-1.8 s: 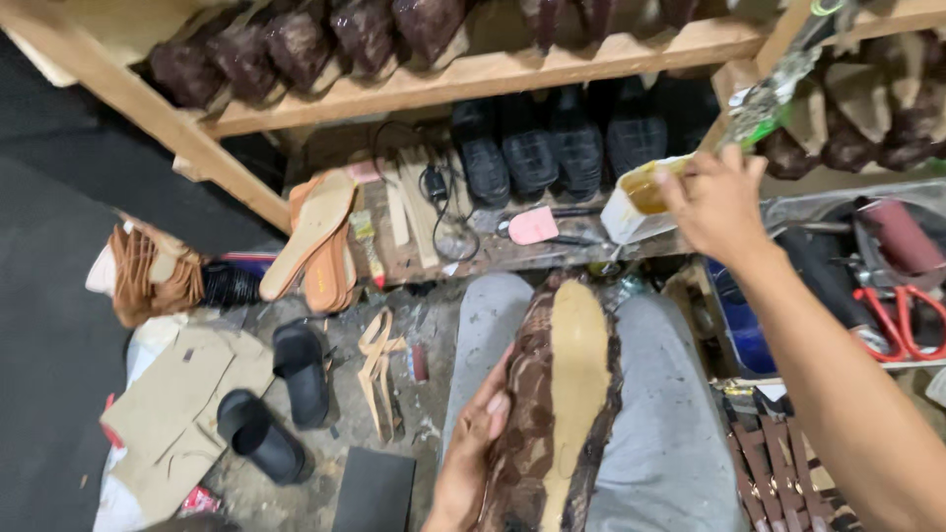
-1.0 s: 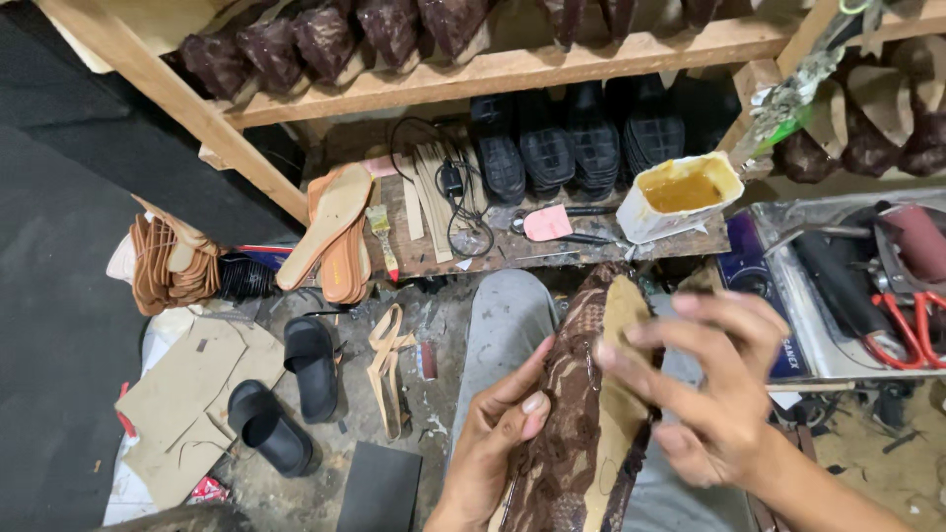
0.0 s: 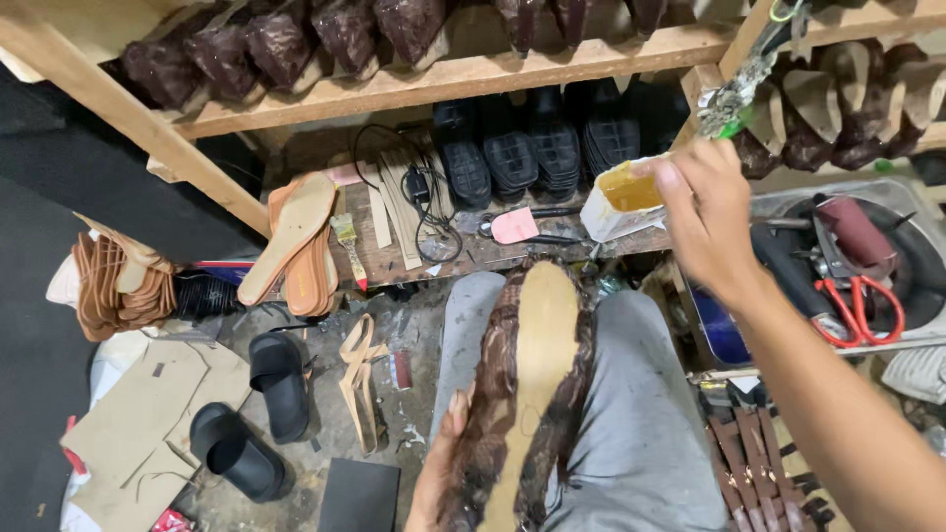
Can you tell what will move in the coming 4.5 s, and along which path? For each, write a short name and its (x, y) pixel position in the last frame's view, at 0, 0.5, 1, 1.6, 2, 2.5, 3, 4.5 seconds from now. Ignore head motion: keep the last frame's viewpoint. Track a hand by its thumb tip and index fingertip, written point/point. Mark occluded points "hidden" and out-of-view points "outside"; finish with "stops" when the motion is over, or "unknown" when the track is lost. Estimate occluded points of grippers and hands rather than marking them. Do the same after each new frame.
brown shoe upper on a last with tan insole: (525, 399) (526, 391) (558, 383) (566, 382) (563, 390) (563, 388) (563, 388) (576, 403)
left hand: (469, 397)/(501, 364) (475, 392)/(491, 345) (504, 399)/(514, 335) (511, 398)/(521, 332) (513, 396)/(516, 327) (519, 398)/(518, 328) (519, 401)/(520, 328) (498, 435)/(537, 360)
right hand: (665, 192)/(639, 189) (636, 194)/(650, 212) (634, 450)/(578, 369) (637, 472)/(585, 409) (621, 464)/(576, 412) (623, 490)/(578, 444) (616, 478)/(581, 440) (668, 331)/(635, 279)

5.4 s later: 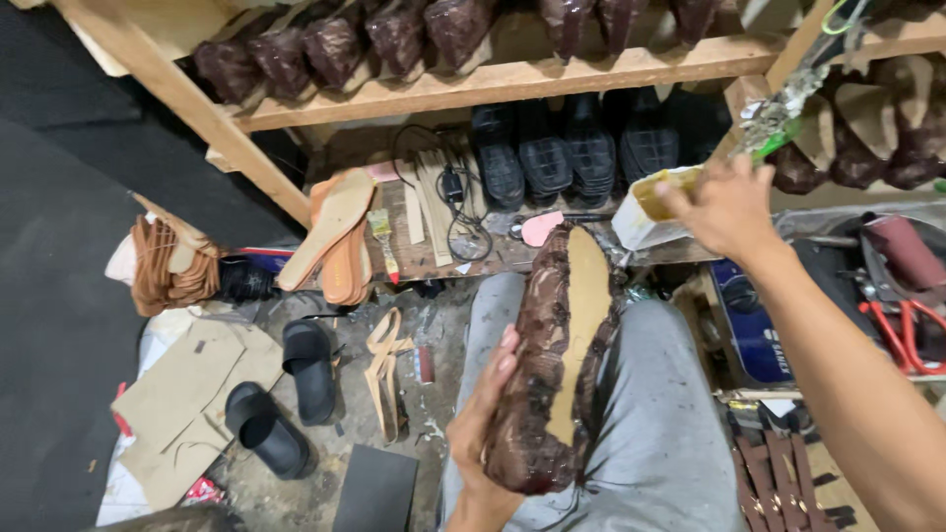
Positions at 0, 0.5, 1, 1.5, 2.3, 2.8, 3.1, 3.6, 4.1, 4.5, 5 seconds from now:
brown shoe upper on a last with tan insole: (554, 359) (574, 354) (579, 357) (575, 357) (551, 351) (494, 370) (490, 369) (485, 364) (500, 361) stops
left hand: (558, 422)/(511, 355) (570, 418)/(539, 364) (579, 424)/(550, 371) (575, 427)/(545, 371) (553, 413)/(525, 357) (489, 434)/(449, 378) (487, 430)/(445, 375) (474, 427)/(439, 372) (500, 424)/(458, 368) stops
right hand: (659, 199)/(697, 201) (687, 404)/(611, 353) (660, 450)/(602, 377) (646, 450)/(599, 390) (670, 407)/(596, 415) (583, 342)/(545, 310) (566, 328)/(520, 307) (654, 225)/(646, 210) (610, 282)/(595, 293) (553, 317)/(546, 307) (540, 345)/(527, 331)

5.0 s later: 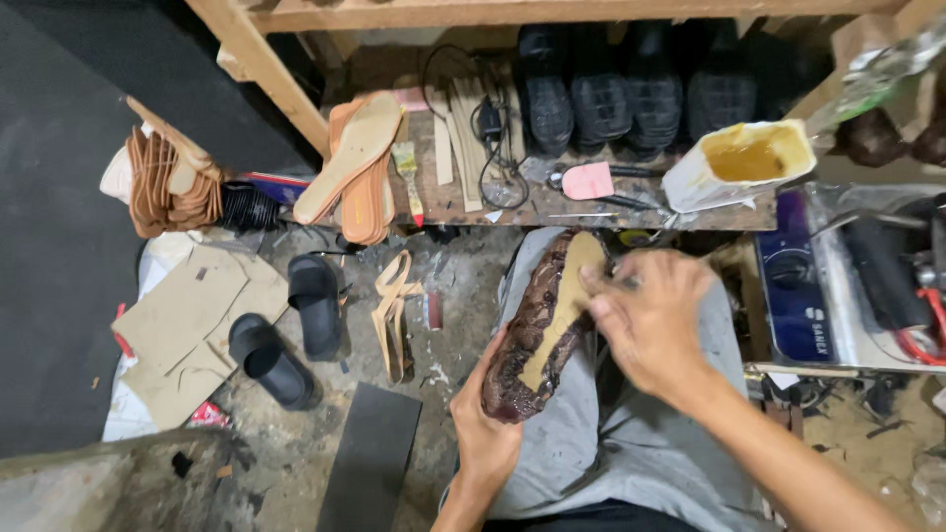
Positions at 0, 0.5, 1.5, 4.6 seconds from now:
brown shoe upper on a last with tan insole: (544, 325) (656, 355) (790, 345) hidden
left hand: (535, 391)/(503, 331) (607, 487)/(558, 365) outside/(710, 296) unknown
right hand: (603, 310)/(584, 292) (795, 262)/(692, 225) outside/(940, 385) (940, 96)/outside

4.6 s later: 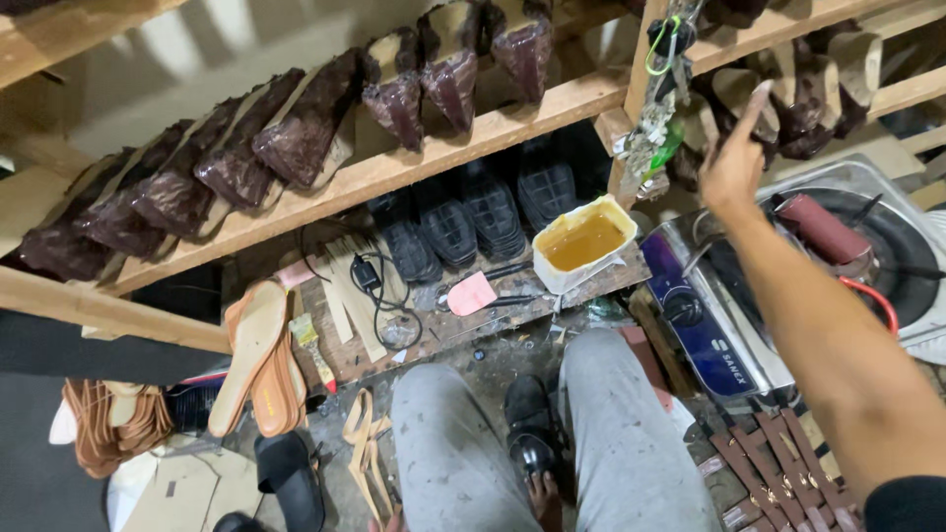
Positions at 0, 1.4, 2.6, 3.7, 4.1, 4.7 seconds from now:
brown shoe upper on a last with tan insole: (695, 140) (542, 491) (479, 505) (506, 519) (508, 518) (516, 526)
right hand: (708, 138)/(784, 70) (605, 409)/(560, 371) outside/(492, 480) outside outside (569, 512)/(527, 448)

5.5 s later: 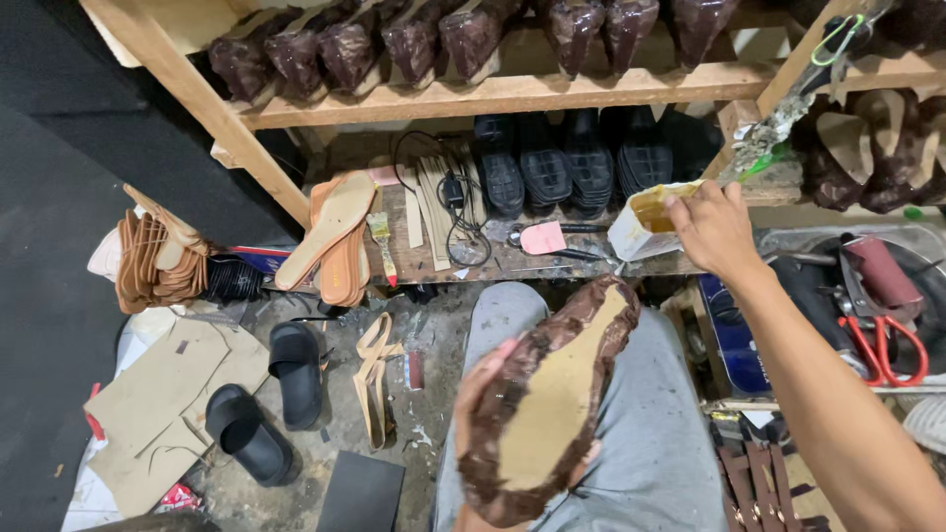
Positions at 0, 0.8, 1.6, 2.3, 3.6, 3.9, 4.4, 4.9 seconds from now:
brown shoe upper on a last with tan insole: (550, 402) (579, 388) (581, 397) (577, 394) (542, 377) (552, 365) (575, 370) (581, 382)
left hand: (597, 447)/(492, 363) (608, 446)/(549, 387) (614, 458)/(553, 391) (613, 445)/(553, 374) (577, 414)/(504, 354) (583, 397)/(516, 352) (606, 410)/(548, 361) (618, 429)/(554, 369)
right hand: (667, 204)/(679, 214) (649, 433)/(581, 353) (668, 444)/(602, 379) (662, 469)/(594, 408) (674, 200)/(675, 202) (670, 210)/(687, 222) (683, 460)/(585, 371) (681, 453)/(606, 397)

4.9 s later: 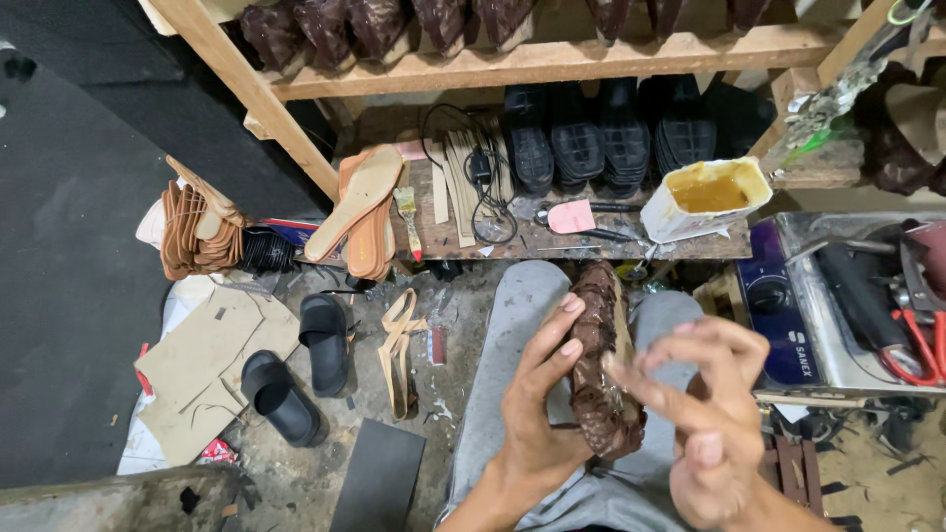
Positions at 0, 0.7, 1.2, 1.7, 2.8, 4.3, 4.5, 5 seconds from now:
brown shoe upper on a last with tan insole: (603, 362) (609, 370) (611, 380) (612, 391) (623, 403) (618, 410) (615, 401) (559, 370)
left hand: (639, 412)/(575, 347) (646, 434)/(583, 353) (643, 438)/(585, 353) (645, 457)/(589, 356) (642, 479)/(602, 341) (626, 481)/(607, 343) (619, 468)/(597, 334) (495, 372)/(527, 323)
right hand: (706, 439)/(629, 378) (716, 455)/(636, 396) (724, 450)/(632, 394) (714, 455)/(627, 397) (683, 464)/(631, 397) (677, 415)/(637, 370) (675, 405)/(642, 368) (703, 187)/(712, 186)

